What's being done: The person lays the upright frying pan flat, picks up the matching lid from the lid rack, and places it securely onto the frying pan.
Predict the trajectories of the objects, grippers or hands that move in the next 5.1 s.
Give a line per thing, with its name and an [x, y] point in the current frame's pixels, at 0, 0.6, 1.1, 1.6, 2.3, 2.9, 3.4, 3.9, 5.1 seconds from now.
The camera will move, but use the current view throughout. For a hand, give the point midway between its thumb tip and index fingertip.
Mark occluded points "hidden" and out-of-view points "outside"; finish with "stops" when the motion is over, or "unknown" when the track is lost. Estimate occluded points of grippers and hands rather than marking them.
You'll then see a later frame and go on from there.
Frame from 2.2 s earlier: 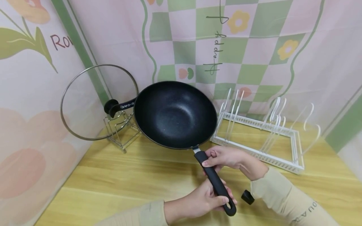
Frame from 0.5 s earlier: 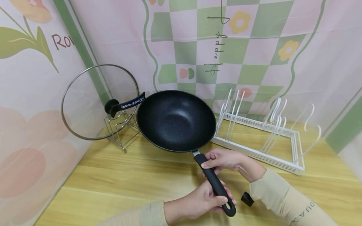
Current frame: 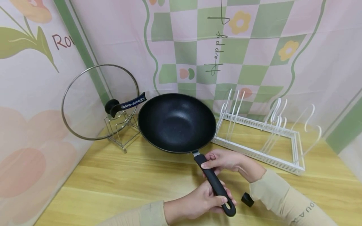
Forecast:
black frying pan: [178, 126] [175, 128] [174, 129] [173, 131] [174, 133] stops

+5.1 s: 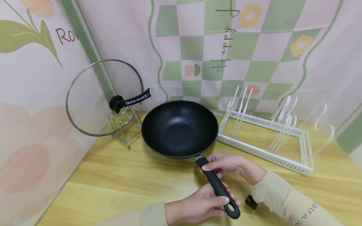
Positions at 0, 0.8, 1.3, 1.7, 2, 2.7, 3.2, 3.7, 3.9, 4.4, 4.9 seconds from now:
left hand: [238, 196] [230, 195] [218, 194] [202, 178] [187, 155] [153, 124] [139, 121] [132, 117] stops
right hand: [212, 172] [213, 171] [213, 171] [213, 171] [215, 172] [219, 171] [219, 163] [205, 145] [201, 140] [190, 127] [175, 123]

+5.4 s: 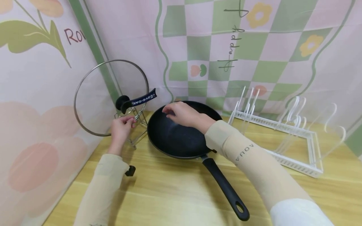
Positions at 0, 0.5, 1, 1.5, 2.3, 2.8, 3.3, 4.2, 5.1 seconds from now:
glass lid with black handle: [113, 99] [113, 99] [114, 98] [113, 97] [112, 99] [112, 101] [112, 103] [112, 104] [112, 106]
metal wire lid rack: [132, 127] [131, 126] [131, 126] [130, 126] [130, 128] [130, 129] [131, 131] [132, 133] [132, 135]
left hand: [141, 118] [141, 118] [141, 118] [141, 117] [142, 120] [142, 121] [142, 123] [143, 126] [141, 127]
right hand: [172, 114] [157, 102] [153, 97] [152, 96] [152, 98] [153, 100] [153, 103] [155, 106] [156, 110]

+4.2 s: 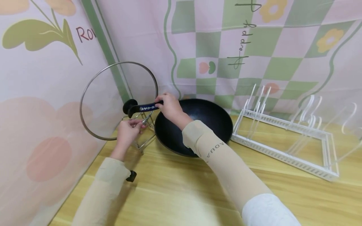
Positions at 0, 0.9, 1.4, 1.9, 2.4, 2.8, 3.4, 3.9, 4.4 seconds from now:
right hand: [162, 104] [164, 107] [163, 110] [163, 113] [157, 113] stops

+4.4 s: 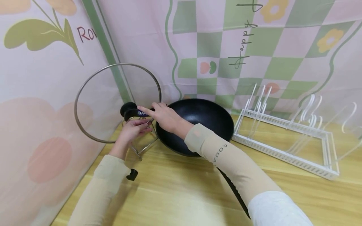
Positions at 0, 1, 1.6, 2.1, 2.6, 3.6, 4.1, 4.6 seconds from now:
glass lid with black handle: [119, 104] [118, 92] [117, 86] [119, 79] [123, 73] [132, 66] [133, 64] [137, 60]
left hand: [157, 122] [157, 122] [157, 122] [157, 122] [156, 122] [129, 112] [125, 110] [126, 107]
right hand: [157, 112] [158, 103] [158, 99] [158, 95] [163, 91] [171, 87] [173, 85] [177, 83]

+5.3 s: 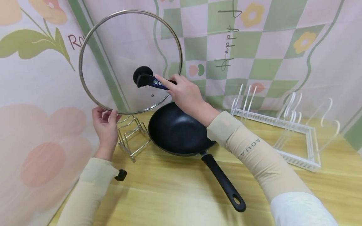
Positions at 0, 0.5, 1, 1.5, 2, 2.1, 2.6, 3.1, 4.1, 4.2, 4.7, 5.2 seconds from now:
glass lid with black handle: [132, 64] [136, 63] [141, 64] [147, 66] [152, 66] [153, 67] [159, 69] [163, 71] [171, 78] [171, 78] [171, 79] [175, 80]
left hand: [119, 109] [124, 109] [127, 110] [131, 110] [136, 110] [137, 110] [141, 111] [144, 111] [146, 113] [146, 113] [145, 113] [148, 112]
right hand: [169, 84] [175, 83] [178, 84] [183, 85] [189, 86] [190, 87] [194, 89] [197, 90] [203, 97] stops

